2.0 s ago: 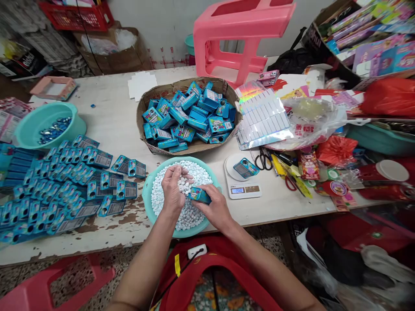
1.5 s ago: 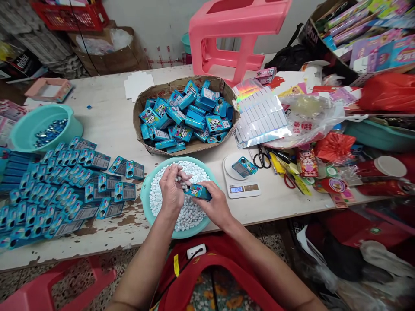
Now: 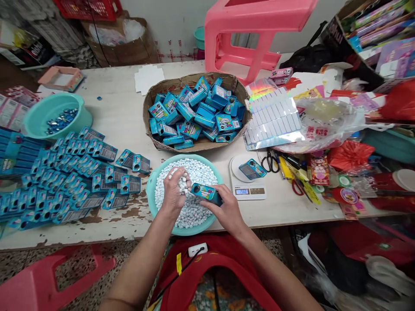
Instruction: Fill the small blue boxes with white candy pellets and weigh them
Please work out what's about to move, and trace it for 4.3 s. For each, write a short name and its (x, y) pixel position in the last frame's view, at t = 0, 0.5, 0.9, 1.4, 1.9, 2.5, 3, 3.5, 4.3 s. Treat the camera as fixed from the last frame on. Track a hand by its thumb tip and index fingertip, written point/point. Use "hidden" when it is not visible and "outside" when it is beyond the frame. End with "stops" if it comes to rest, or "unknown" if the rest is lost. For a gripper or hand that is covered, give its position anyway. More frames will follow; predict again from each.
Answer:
small blue candy box: (205, 193) (202, 199) (205, 195) (205, 192) (202, 191) (202, 192) (209, 195) (215, 192) (202, 190)
left hand: (185, 169)/(184, 174) (184, 168)/(186, 179) (187, 167)/(189, 177) (188, 163)/(189, 174) (184, 163)/(187, 172) (190, 165)/(191, 172) (196, 170)/(193, 169) (189, 165)/(188, 173) (185, 158)/(185, 169)
right hand: (202, 201)/(207, 189) (199, 204)/(199, 193) (201, 202)/(202, 191) (202, 199)/(205, 188) (200, 197)/(203, 186) (199, 198)/(203, 186) (210, 205)/(214, 190) (214, 199)/(219, 188) (200, 197)/(205, 186)

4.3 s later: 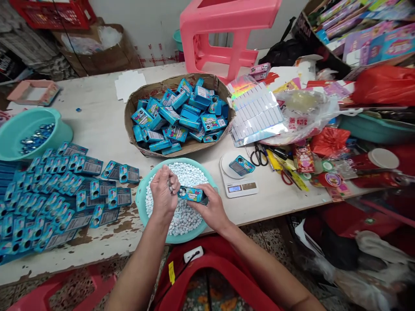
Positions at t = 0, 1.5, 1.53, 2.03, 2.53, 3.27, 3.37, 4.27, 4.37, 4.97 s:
small blue candy box: (191, 194) (232, 210) (232, 210) (232, 210) (235, 197) (241, 176) (239, 166) (242, 163) (242, 163) (181, 179)
small blue candy box: (242, 166) (240, 160) (237, 162) (202, 176) (169, 194) (119, 214) (115, 217) stops
left hand: (166, 165)/(169, 177) (180, 173)/(182, 175) (179, 171)/(182, 174) (176, 169)/(182, 171) (160, 203)/(160, 186) (133, 219)/(111, 205) unknown
right hand: (189, 202)/(192, 190) (237, 167)/(243, 159) (236, 168)/(241, 160) (202, 183)/(202, 172) (187, 191)/(188, 171) (239, 179)/(244, 174) (239, 168)/(244, 162) (245, 168)/(252, 160) (241, 165)/(247, 159) (195, 184)/(198, 164)

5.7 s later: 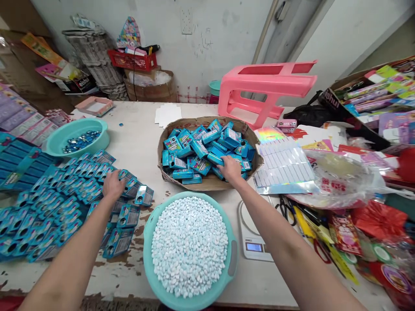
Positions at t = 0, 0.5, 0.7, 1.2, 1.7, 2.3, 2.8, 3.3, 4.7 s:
small blue candy box: (217, 161) (230, 214) (246, 228) (231, 248) (215, 255) (212, 246) (211, 249) (218, 252) (214, 257)
left hand: (127, 178)/(122, 171) (193, 219)/(189, 205) (201, 223)/(196, 211) (198, 216)/(196, 216) (201, 220)/(200, 222) (201, 214)/(199, 217) (202, 216)/(202, 220) (202, 219)/(206, 222) (194, 218)/(196, 226)
right hand: (218, 163)/(221, 158) (240, 219)/(236, 208) (249, 230)/(243, 220) (229, 246)/(230, 235) (210, 259)/(213, 245) (206, 253)/(209, 238) (207, 254)/(210, 239) (209, 255)/(213, 241) (207, 260)/(211, 246)

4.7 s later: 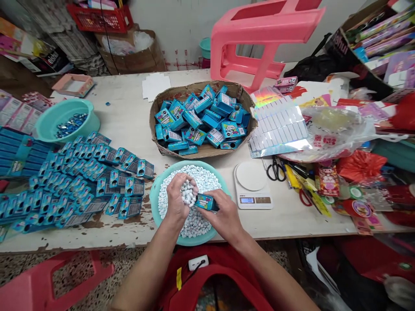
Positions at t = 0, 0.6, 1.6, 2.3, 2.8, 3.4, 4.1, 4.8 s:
small blue candy box: (206, 202) (202, 200) (215, 196) (261, 177) stops
small blue candy box: (178, 146) (178, 146) (178, 146) (182, 139) (201, 186) (214, 212) (242, 228) (288, 227)
left hand: (185, 175)/(188, 181) (187, 171)/(189, 180) (186, 171)/(185, 174) (186, 143)/(181, 134) (197, 183)/(199, 177) (222, 210)/(219, 203) (201, 184)/(198, 186) (275, 147)/(269, 159)
right hand: (201, 206)/(204, 196) (198, 204)/(200, 193) (216, 203)/(220, 189) (260, 177)/(276, 167) (214, 210)/(226, 180) (207, 233)/(205, 205) (240, 238)/(241, 223) (285, 230)/(286, 224)

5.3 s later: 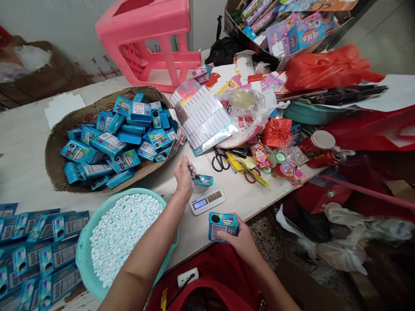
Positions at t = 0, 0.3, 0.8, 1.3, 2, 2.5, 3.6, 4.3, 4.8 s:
small blue candy box: (203, 180) (203, 180) (203, 180) (203, 180) (203, 180) (203, 180) (177, 196) (149, 212) (124, 226)
small blue candy box: (223, 227) (220, 230) (213, 238) (217, 235) (214, 234) (213, 235) (197, 232) stops
left hand: (186, 154)/(189, 165) (171, 157)/(176, 167) (181, 178)/(182, 180) (199, 177)/(195, 180) (158, 177)/(162, 185) (173, 186)/(174, 192) (135, 195)/(149, 200) (96, 224)/(114, 223) (77, 268)/(79, 242)
right hand: (219, 232)/(223, 223) (216, 236)/(220, 226) (209, 246)/(214, 235) (213, 243)/(217, 230) (210, 242)/(215, 230) (209, 243)/(214, 231) (168, 205)/(167, 193) (126, 235)/(124, 221) (92, 258)/(99, 234)

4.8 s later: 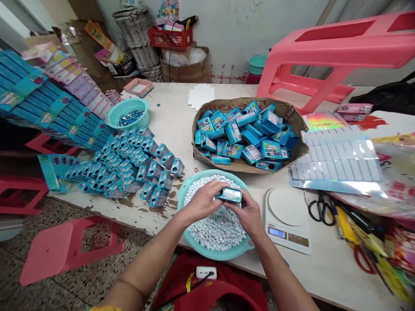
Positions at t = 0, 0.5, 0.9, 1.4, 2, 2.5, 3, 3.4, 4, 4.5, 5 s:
small blue candy box: (230, 195) (129, 198) (134, 196) stops
small blue candy box: (274, 253) (274, 253) (291, 256) (260, 226) (239, 222) (231, 222) (232, 225) (238, 221) (239, 215) (232, 216) (258, 219)
left hand: (225, 202)/(234, 187) (141, 194)/(132, 191) (174, 196)/(170, 188) (225, 194)/(220, 195) (221, 187)/(219, 193) (223, 194)/(219, 200) (221, 193)/(218, 199) (229, 192)/(224, 198) (244, 191)/(236, 197) (222, 190)/(224, 193) (226, 201)/(222, 197)
right hand: (227, 202)/(231, 189) (280, 261)/(291, 237) (294, 259)/(301, 252) (261, 229)/(267, 220) (235, 229)/(240, 217) (224, 233)/(229, 220) (223, 235)/(230, 221) (233, 236)/(238, 222) (242, 229)/(247, 216) (233, 231)/(239, 218) (259, 235)/(264, 217)

